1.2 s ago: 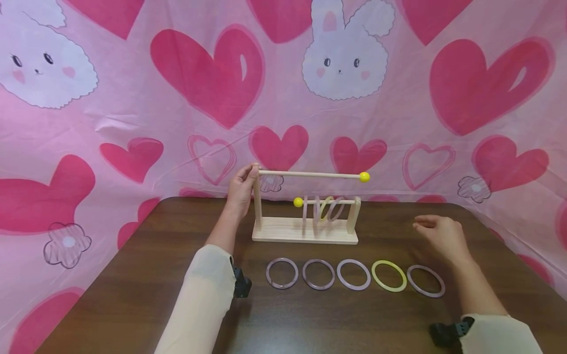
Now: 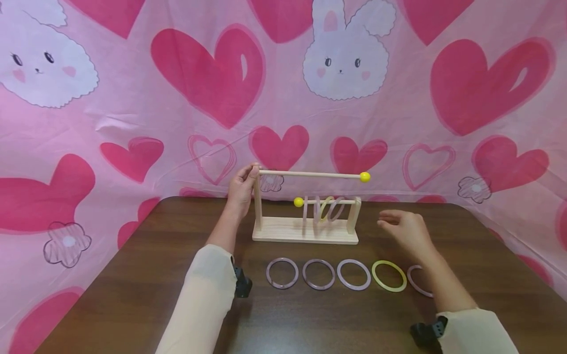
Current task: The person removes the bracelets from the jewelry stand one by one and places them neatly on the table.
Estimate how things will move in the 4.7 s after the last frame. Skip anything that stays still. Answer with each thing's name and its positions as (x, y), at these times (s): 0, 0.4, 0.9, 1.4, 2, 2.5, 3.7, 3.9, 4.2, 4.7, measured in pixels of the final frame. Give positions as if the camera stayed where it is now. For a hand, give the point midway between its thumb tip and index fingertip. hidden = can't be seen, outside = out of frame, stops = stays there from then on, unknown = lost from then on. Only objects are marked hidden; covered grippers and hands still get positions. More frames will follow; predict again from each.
right hand: (382, 219) (370, 217) (358, 213) (343, 214) (328, 215) (318, 214) (303, 215) stops

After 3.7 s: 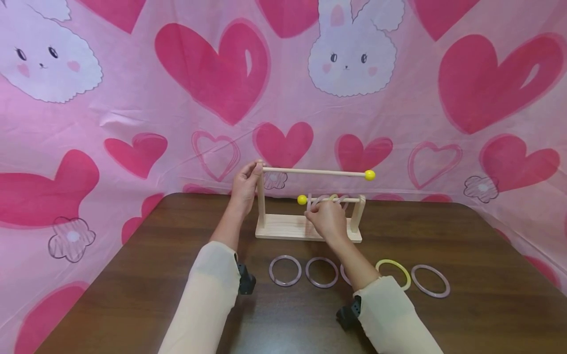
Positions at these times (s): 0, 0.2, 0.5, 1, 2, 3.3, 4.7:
translucent pink bracelet: (308, 212) (307, 211) (307, 211) (307, 211) (298, 204) (293, 200) (288, 207)

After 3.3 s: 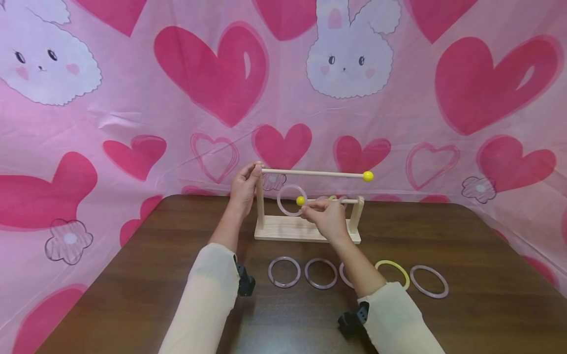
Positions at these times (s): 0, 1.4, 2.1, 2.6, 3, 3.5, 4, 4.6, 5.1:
translucent pink bracelet: (291, 201) (287, 208) (287, 216) (288, 227) (287, 236) (284, 250) (282, 269) (284, 289) (287, 307)
right hand: (303, 208) (299, 216) (301, 223) (302, 231) (304, 239) (299, 251) (299, 266) (301, 281) (302, 295)

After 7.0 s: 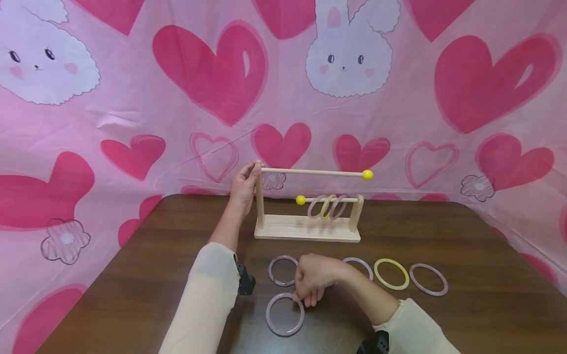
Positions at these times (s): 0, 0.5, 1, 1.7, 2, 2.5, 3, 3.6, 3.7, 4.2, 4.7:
right hand: (298, 303) (297, 295) (291, 278) (293, 252) (297, 242) (304, 225) (308, 220) (308, 217) (308, 216) (310, 215) (315, 214)

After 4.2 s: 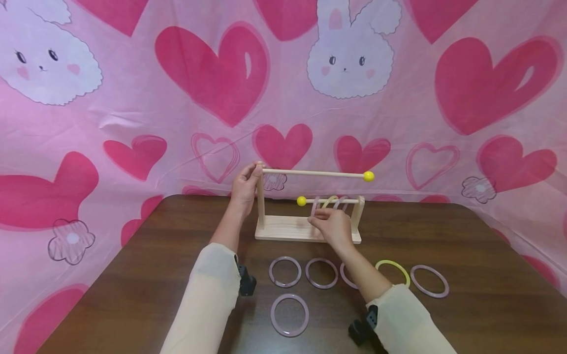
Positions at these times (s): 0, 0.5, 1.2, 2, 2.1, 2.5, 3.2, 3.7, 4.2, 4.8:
translucent pink bracelet: (315, 211) (315, 216) (314, 216) (312, 215) (311, 215) (307, 209) stops

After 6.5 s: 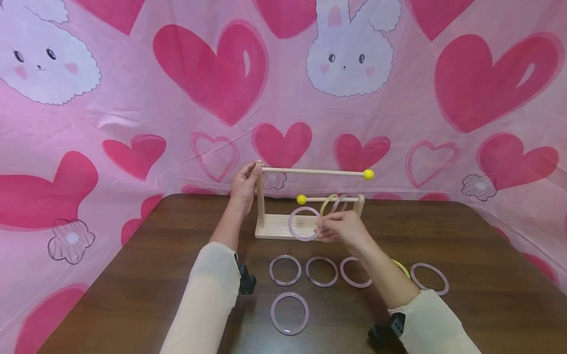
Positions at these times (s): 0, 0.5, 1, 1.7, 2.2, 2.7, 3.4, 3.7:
translucent pink bracelet: (305, 223) (309, 230) (314, 238) (319, 262) (321, 275) (326, 294) (331, 307) (331, 309)
right hand: (320, 226) (324, 232) (330, 239) (334, 261) (337, 274) (344, 290) (347, 299) (347, 299)

